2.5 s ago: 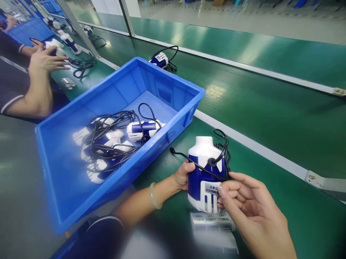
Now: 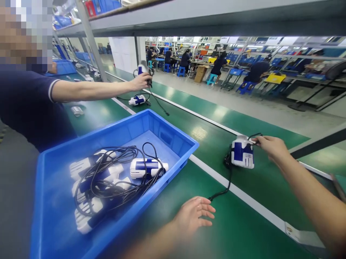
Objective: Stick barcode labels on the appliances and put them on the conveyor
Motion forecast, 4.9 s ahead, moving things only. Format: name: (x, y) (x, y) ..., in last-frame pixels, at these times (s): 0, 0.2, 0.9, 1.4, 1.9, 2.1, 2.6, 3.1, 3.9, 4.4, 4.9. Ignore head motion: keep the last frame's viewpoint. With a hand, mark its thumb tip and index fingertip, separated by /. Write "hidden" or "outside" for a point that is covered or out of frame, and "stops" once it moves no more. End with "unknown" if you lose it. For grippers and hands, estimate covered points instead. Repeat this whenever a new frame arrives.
curled sheet of barcode labels: hidden hidden hidden outside outside outside (229, 253) (228, 256) (224, 258) (220, 252) (213, 245)
left hand: (200, 198)/(210, 203) (199, 197)/(208, 202) (195, 193)/(205, 200) (197, 196)/(206, 201) (198, 199)/(206, 203) (206, 208)/(210, 206) (226, 242)/(223, 241) (227, 241)/(220, 242) (229, 247)/(225, 246) (224, 237)/(217, 240) (212, 212)/(207, 200)
right hand: (258, 134)/(256, 139) (246, 150)/(244, 149) (272, 155)/(270, 147) outside outside outside (232, 250)/(228, 249) (230, 250)/(228, 257) (230, 253)/outside (240, 254)/(237, 253) unknown

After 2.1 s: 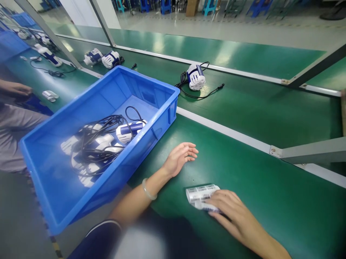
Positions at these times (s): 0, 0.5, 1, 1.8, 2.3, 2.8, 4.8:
blue and white corded pump: (130, 131) (130, 131) (130, 131) (130, 131) (130, 131) (130, 131) (208, 162)
curled sheet of barcode labels: (203, 197) (208, 176) (208, 177) (205, 179) (203, 177) (198, 174) hidden
left hand: (189, 149)/(195, 147) (207, 169)/(206, 169) (208, 168)/(204, 171) (209, 172)/(207, 172) (206, 166)/(201, 169) (196, 151)/(194, 144) (176, 147)/(210, 164)
right hand: (211, 211)/(203, 202) (213, 173)/(211, 174) (212, 174)/(211, 179) (211, 175)/(210, 180) (220, 175)/(218, 175) unknown

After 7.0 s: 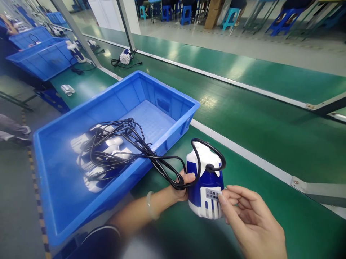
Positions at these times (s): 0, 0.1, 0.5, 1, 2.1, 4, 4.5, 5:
blue and white corded pump: (205, 181) (206, 181) (205, 181) (205, 181) (206, 181) hidden (261, 101) (261, 107)
small barcode label: (212, 194) (213, 194) (215, 197) (213, 195) (214, 194) hidden (246, 107) hidden
right hand: (221, 196)/(226, 190) (221, 196)/(226, 190) (223, 197)/(229, 191) (221, 196)/(228, 190) (216, 195)/(229, 180) unknown

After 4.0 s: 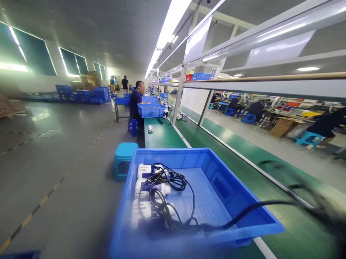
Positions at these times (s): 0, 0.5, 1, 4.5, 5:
blue and white corded pump: hidden outside (243, 169) stops
blue and white corded pump: (150, 214) (150, 214) hidden hidden outside

